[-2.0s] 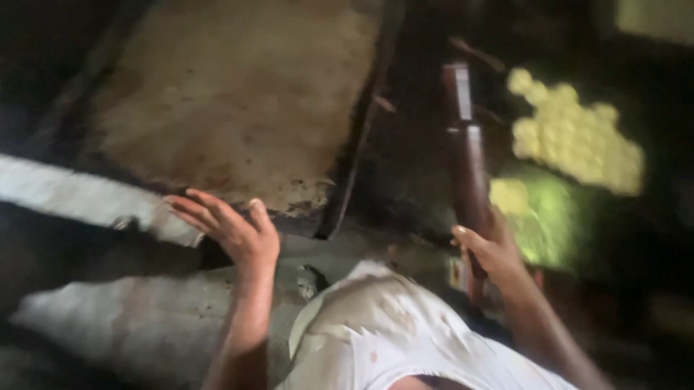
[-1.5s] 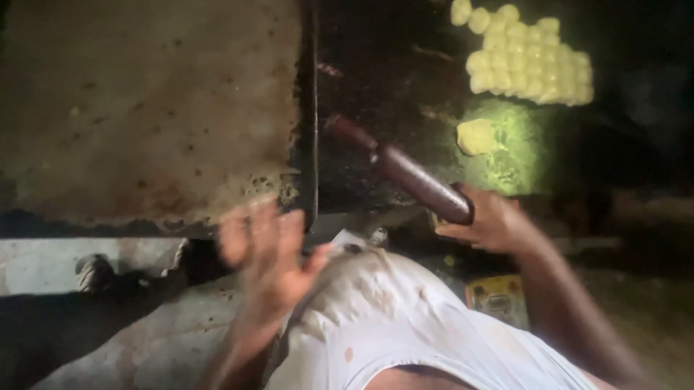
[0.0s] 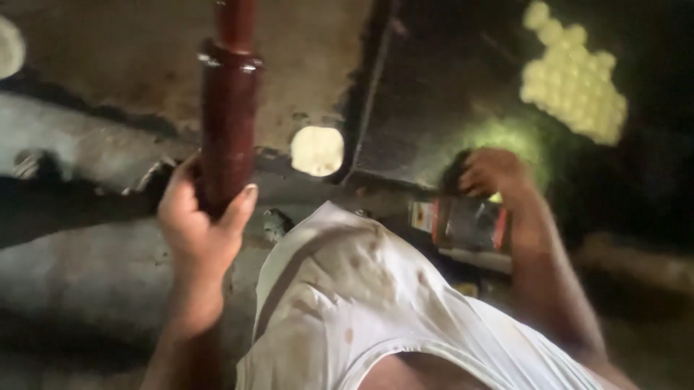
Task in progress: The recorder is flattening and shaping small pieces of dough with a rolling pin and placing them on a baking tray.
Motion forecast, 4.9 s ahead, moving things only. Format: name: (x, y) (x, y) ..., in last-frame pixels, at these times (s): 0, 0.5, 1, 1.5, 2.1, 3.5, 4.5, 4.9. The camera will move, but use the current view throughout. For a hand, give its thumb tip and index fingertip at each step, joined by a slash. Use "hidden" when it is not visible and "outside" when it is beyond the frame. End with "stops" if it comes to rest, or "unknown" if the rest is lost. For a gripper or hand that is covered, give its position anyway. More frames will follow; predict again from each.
dark wooden rolling pin: (229, 130) (360, 83) (444, 80) (465, 137) (388, 135) (401, 72) (434, 156) (385, 163)
pale dough piece: hidden (562, 72) (497, 142) (483, 141) (507, 175) (281, 88) stops
pale dough piece: hidden hidden hidden hidden hidden (537, 144) (495, 129) (362, 95)
left hand: (257, 191)/(228, 168) (359, 143)/(329, 105) (414, 110)/(412, 68) (448, 127)/(436, 92) (358, 178)/(343, 133) (376, 114)/(357, 68) (412, 155)/(433, 142) (343, 189)/(336, 137)
right hand: (477, 157)/(469, 164) (552, 87)/(550, 72) (468, 180)/(490, 136) (552, 124)/(551, 123) (517, 161)/(526, 157) (478, 169)/(504, 131) (492, 125)/(500, 100) (400, 85)/(398, 76)

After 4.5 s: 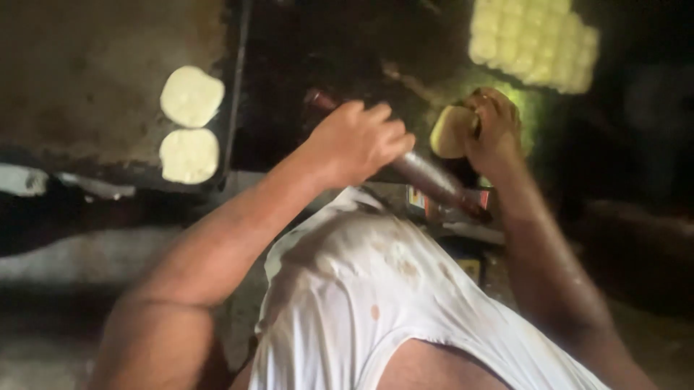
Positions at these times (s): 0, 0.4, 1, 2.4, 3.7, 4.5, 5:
dark wooden rolling pin: (401, 157) (334, 166) (248, 137) (427, 137) (220, 147) (371, 57) (439, 93)
pale dough piece: (452, 131) (334, 98) (262, 19) stops
pale dough piece: hidden outside hidden hidden hidden (472, 127) (478, 101)
left hand: (380, 155)/(400, 142) (296, 190)/(282, 138) (232, 172)/(194, 130) (415, 146)/(408, 101) (202, 177)/(162, 139) (341, 95)/(328, 40) (423, 84)/(406, 62)
right hand: (466, 125)/(473, 99) (367, 83)/(366, 73) (510, 16)/outside (525, 134)/(521, 134) (474, 26)/outside (434, 176)/(450, 131) (529, 74)/(529, 72)

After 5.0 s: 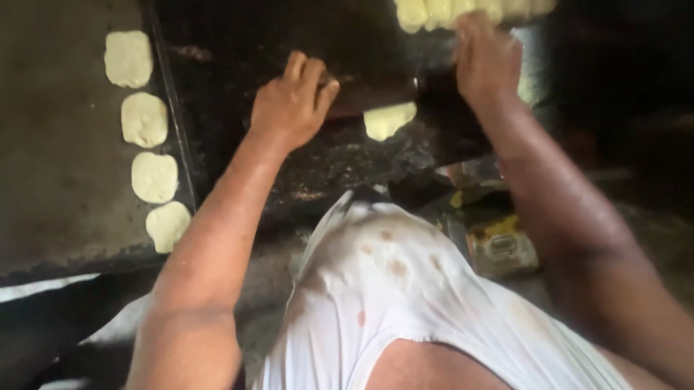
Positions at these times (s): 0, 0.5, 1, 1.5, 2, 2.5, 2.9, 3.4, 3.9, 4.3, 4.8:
dark wooden rolling pin: (363, 95) (378, 122) (243, 206) (158, 225) (170, 174) (247, 105) (345, 151) (343, 152) (205, 188) (121, 191) (134, 168)
pale dough piece: (389, 119) (389, 119) (298, 121) outside stops
pale dough piece: hidden hidden hidden hidden (468, 40) (384, 132) (355, 125) (355, 125) (344, 109) outside outside
left hand: (336, 96)/(317, 77) (346, 157)/(336, 108) (228, 241)/(204, 200) (158, 260)/(109, 231) (156, 209)/(104, 181) (238, 145)/(192, 104) (316, 164)/(302, 125) (319, 173)/(312, 128) (196, 226)/(161, 178) (122, 229)/(72, 194) (131, 201)/(78, 173)
right hand: (456, 44)/(457, 41) (458, 92)/(456, 89) (354, 78)/(354, 67) outside (485, 41)/(482, 30) (373, 173)/(384, 127) (426, 118)/(425, 116) (429, 120)/(423, 118) (367, 96)/(372, 83) outside outside

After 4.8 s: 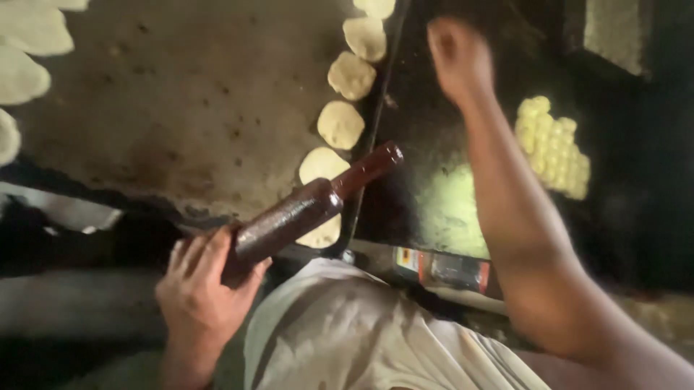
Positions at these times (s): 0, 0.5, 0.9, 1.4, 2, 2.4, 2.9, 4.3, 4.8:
dark wooden rolling pin: (280, 224) (337, 216) (406, 197) (413, 193) (361, 294) (283, 331) (257, 299) (399, 243) (411, 242)
pale dough piece: hidden (542, 170) (464, 222) (425, 226) (439, 236) (211, 224) (197, 237) (113, 305) (113, 305)
left hand: (261, 255)/(232, 220) (313, 249)/(296, 216) (371, 227)/(366, 192) (398, 206)/(385, 174) (326, 312)/(334, 272) (257, 347)/(222, 320) (246, 327)/(210, 303) (371, 256)/(368, 215) (379, 265)/(397, 231)
right hand: (432, 37)/(441, 30) (531, 178)/(538, 159) (431, 256)/(446, 215) (491, 197)/(491, 192) (444, 224)/(451, 220) (264, 185)/(252, 168) (266, 204)/(235, 194) (485, 251)/(481, 233) (475, 232)/(473, 221)

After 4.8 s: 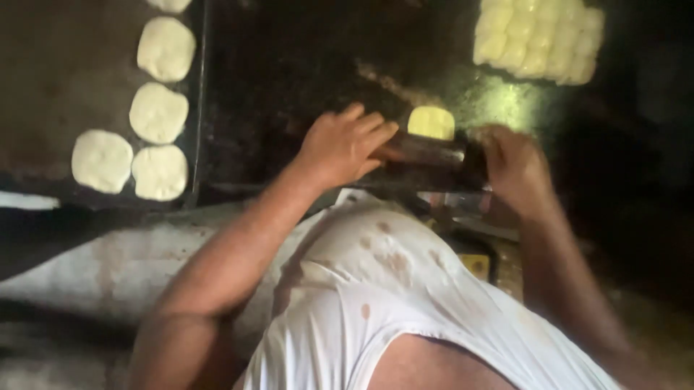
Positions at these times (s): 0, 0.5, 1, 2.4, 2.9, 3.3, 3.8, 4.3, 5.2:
dark wooden rolling pin: (410, 149) (287, 200) (254, 178) (403, 126) (388, 125) (296, 172) (247, 152) (274, 110) (420, 84)
pale dough piece: (432, 124) (343, 160) (70, 76) stops
pale dough piece: hidden hidden hidden (419, 103) (419, 103) (417, 132) outside stops
pale dough piece: hidden hidden hidden hidden hidden outside outside outside (440, 109)
left hand: (375, 173)/(391, 132) (266, 228)/(241, 180) (242, 218)/(209, 183) (369, 128)/(365, 85) (363, 148)/(381, 106) (270, 202)/(249, 148) (231, 194)/(194, 152) (251, 148)/(219, 96) (408, 89)/(395, 55)
right hand: (480, 135)/(479, 125) (410, 143)/(414, 138) (274, 62)/(259, 62) (499, 113)/(497, 110) (460, 115)/(460, 95) (426, 129)/(423, 123) (289, 3)/(264, 3) outside (530, 73)/(524, 80)

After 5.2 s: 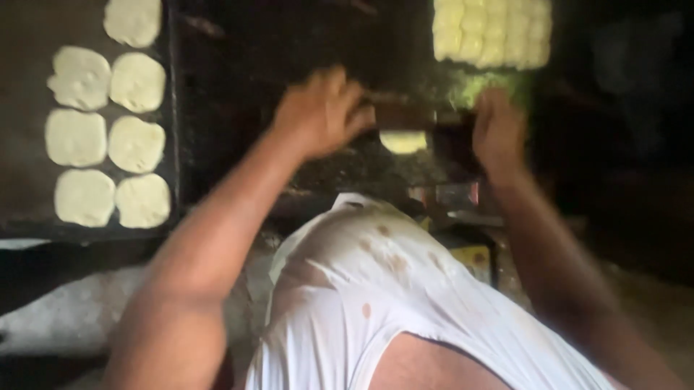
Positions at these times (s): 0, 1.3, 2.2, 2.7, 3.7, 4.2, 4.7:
dark wooden rolling pin: (385, 115) (170, 194) (265, 122) (335, 109) (264, 194) (139, 170) (124, 136)
pale dough piece: (403, 139) outside outside stops
pale dough piece: hidden hidden (510, 74) (398, 133) (362, 147) outside outside
left hand: (371, 122)/(358, 90) (161, 225)/(120, 184) (247, 160)/(215, 116) (324, 140)/(317, 93) (239, 224)/(228, 173) (135, 204)/(95, 163) (112, 162)/(69, 130)
right hand: (489, 99)/(484, 105) outside (504, 90)/(502, 67) (405, 168)/(412, 138) (377, 133)/(381, 119) outside unknown

